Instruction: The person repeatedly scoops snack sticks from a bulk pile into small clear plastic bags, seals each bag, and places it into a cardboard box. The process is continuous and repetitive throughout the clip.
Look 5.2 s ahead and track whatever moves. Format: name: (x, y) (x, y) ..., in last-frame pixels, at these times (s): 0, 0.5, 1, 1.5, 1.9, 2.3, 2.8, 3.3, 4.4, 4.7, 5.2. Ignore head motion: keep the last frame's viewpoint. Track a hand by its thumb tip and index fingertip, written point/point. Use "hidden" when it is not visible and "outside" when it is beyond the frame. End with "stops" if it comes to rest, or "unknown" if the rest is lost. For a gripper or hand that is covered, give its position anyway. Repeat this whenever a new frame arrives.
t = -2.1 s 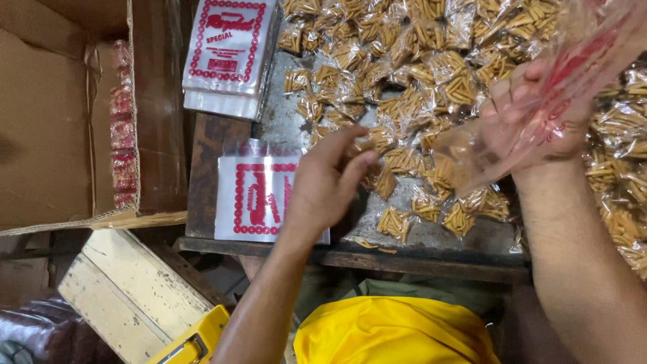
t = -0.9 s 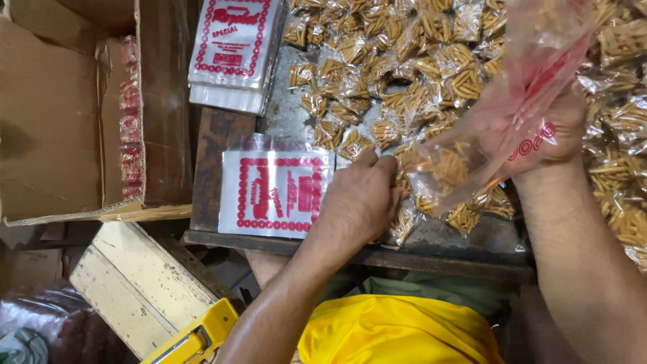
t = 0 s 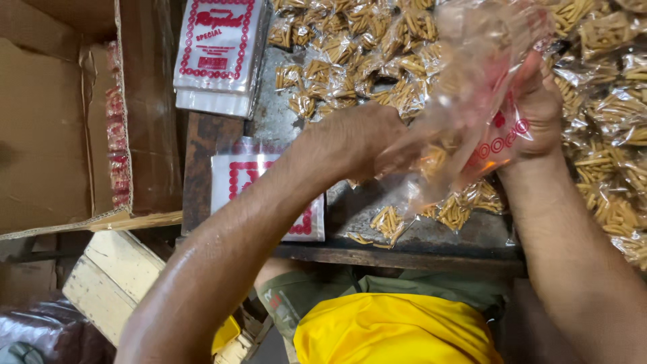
clear plastic bag with red print: (475, 106) (464, 107) (473, 85) (464, 86) (454, 98) (427, 111) (385, 89) (389, 121) (401, 165) (402, 174) (415, 167)
small packets of snack sticks: hidden hidden (312, 166) (342, 129) (361, 154) (373, 148) hidden hidden hidden hidden hidden
left hand: (406, 171)/(398, 178) (373, 171)/(431, 132) (305, 194)/(284, 129) (363, 165)/(336, 92) (367, 176)/(349, 121) (382, 177)/(384, 126) (384, 133)/(369, 89) (376, 139)/(361, 107) (403, 184)/(402, 153) (399, 186)/(412, 162) (416, 205)/(425, 164)
right hand: (531, 63)/(480, 50) (521, 69)/(469, 40) (522, 65)/(473, 44) (528, 80)/(462, 37) (506, 87)/(439, 70) (485, 97)/(467, 89) (349, 212)/(371, 140) (326, 217)/(339, 214) (421, 152)/(409, 165) (429, 162)/(401, 143) (432, 123)/(408, 137)

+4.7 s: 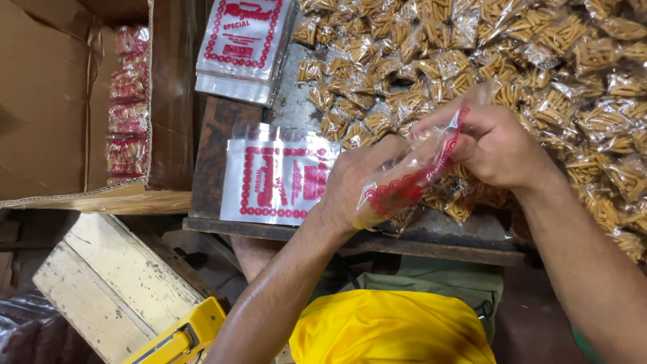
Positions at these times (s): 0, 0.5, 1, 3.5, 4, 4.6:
clear plastic bag with red print: (420, 164) (430, 159) (417, 151) (469, 138) (468, 139) (477, 137)
left hand: (413, 177)/(431, 152) (428, 196)/(442, 155) (415, 177)/(415, 140) unknown
right hand: (450, 149)/(418, 137) (453, 117)/(424, 133) (449, 114)/(423, 131) (517, 89)/(468, 103) (474, 147)/(464, 104) (486, 126)/(479, 97)

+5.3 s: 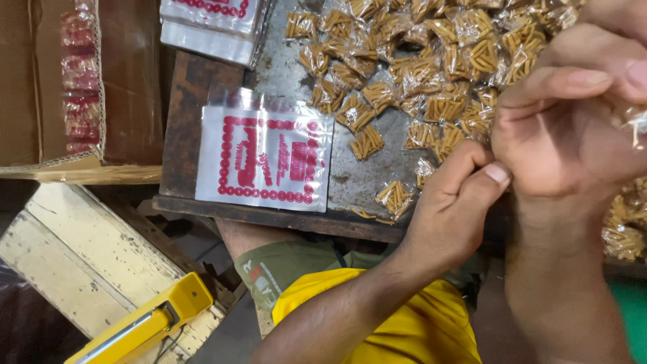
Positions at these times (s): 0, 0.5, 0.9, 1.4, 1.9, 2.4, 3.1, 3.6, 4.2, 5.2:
clear plastic bag with red print: (633, 119) (605, 128) (545, 71) (534, 60) (525, 66) (521, 61) (514, 65) (513, 62) (494, 69) (493, 59)
small packet of snack sticks: (366, 143) (366, 143) (366, 143) (366, 143) (370, 148) (361, 155) hidden hidden hidden hidden
small packets of snack sticks: (394, 198) (394, 198) (394, 198) (394, 198) (394, 198) (394, 198) (394, 198) (439, 189) (387, 166) (398, 158)
left hand: (499, 176)/(488, 195) (415, 64)/(486, 55) (422, 170)/(448, 130) (393, 212)/(408, 200) (352, 161)/(360, 154) (364, 155)/(377, 156) (357, 185)/(360, 176) (438, 212)/(444, 180) (384, 182)/(373, 152) (383, 167)/(380, 150)
right hand: (636, 65)/(588, 24) (615, 96)/(553, 57) outside/(542, 27) (604, 19)/(532, 26) (609, 25)/(535, 23) (599, 20)/(526, 17) (590, 25)/(517, 24) (592, 27)/(520, 18) (568, 37)/(507, 22) (562, 22)/(492, 31)

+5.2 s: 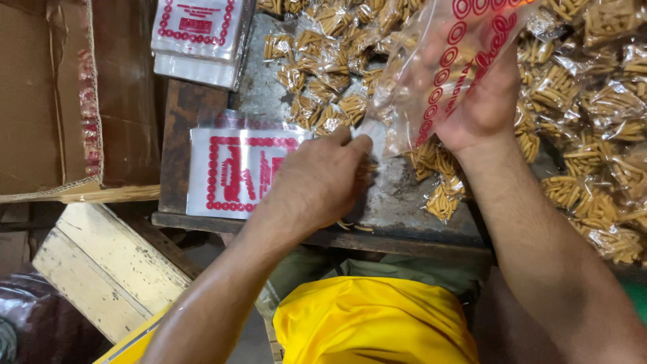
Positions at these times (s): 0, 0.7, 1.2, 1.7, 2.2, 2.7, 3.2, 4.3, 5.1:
clear plastic bag with red print: (445, 71) (454, 64) (454, 61) (451, 62) (447, 64) (446, 64) (436, 67) (457, 52) (439, 55)
small packets of snack sticks: (364, 172) (371, 164) (374, 169) (367, 161) (359, 153) (370, 163) (361, 149) (377, 167) (358, 105)
left hand: (361, 178)/(358, 161) (374, 181)/(367, 143) (374, 183)/(382, 158) (368, 179)/(362, 163) (352, 170)/(354, 150) (366, 171)/(369, 150) (358, 155)/(362, 132) (375, 181)/(377, 160) (371, 143)/(353, 64)
right hand: (502, 33)/(443, 44) (496, 30)/(448, 38) (493, 30)/(447, 37) (491, 30)/(448, 40) (485, 33)/(447, 39) (497, 33)/(445, 38) (484, 31)/(431, 48) (503, 19)/(434, 41) (465, 42)/(421, 50)

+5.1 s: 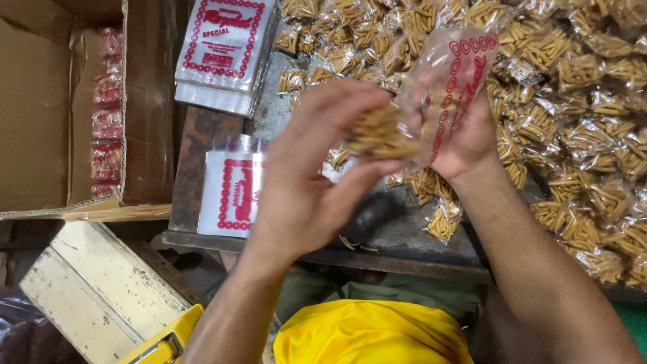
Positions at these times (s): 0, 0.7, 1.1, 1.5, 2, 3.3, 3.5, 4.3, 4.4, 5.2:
clear plastic bag with red print: (445, 96) (436, 103) (415, 105) (408, 105) (410, 118) (421, 119) (421, 116) (413, 119) (414, 123) (438, 104)
small packets of snack sticks: (382, 134) (410, 142) (408, 110) hidden hidden hidden hidden hidden hidden hidden
left hand: (391, 167)/(378, 102) (410, 160)/(414, 113) (398, 120)/(398, 91) (406, 113)/(397, 92) (405, 120)/(411, 108) (418, 123)/(418, 98) (420, 123)/(427, 103) (410, 156)/(411, 116) (404, 156)/(410, 102) (408, 91)/(403, 61)
right hand: (466, 87)/(429, 91) (477, 69)/(417, 87) (466, 68)/(426, 104) (464, 98)/(405, 99) (439, 130)/(411, 88) (464, 67)/(422, 86) (462, 65)/(440, 60) (451, 66)/(429, 75) (449, 66)/(425, 81) (481, 60)/(414, 91)

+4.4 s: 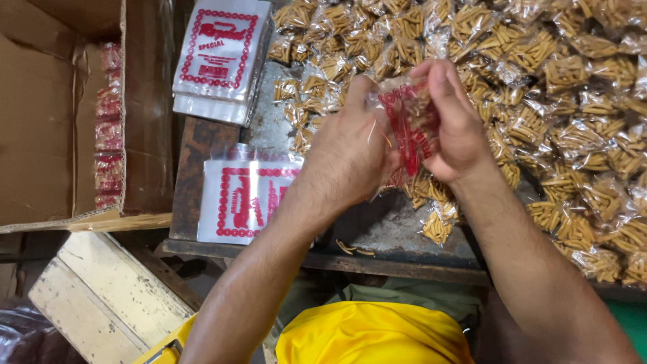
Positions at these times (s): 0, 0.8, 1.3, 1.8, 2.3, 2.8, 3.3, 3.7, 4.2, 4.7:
clear plastic bag with red print: (404, 126) (424, 108) (430, 102) (437, 93) (450, 84) (449, 79) (451, 76) (446, 83) (441, 79) (435, 80)
small packets of snack sticks: hidden hidden hidden (346, 159) (350, 140) (364, 154) (382, 134) (335, 154) (347, 170) (352, 189)
left hand: (397, 159)/(400, 106) (393, 97)/(385, 69) (401, 32)/(411, 7) (354, 170)/(337, 163) (363, 157)/(354, 129) (372, 175)/(361, 146) (378, 151)/(370, 151) (335, 173)/(338, 154) (329, 187)/(359, 172) (341, 206)/(367, 183)
right hand: (435, 70)/(413, 84) (466, 63)/(402, 96) (462, 62)/(409, 116) (493, 47)/(421, 54) (498, 50)/(430, 78) (502, 48)/(450, 38) (508, 48)/(459, 40) (502, 47)/(458, 39) (500, 45)/(441, 68) (494, 46)/(433, 75)

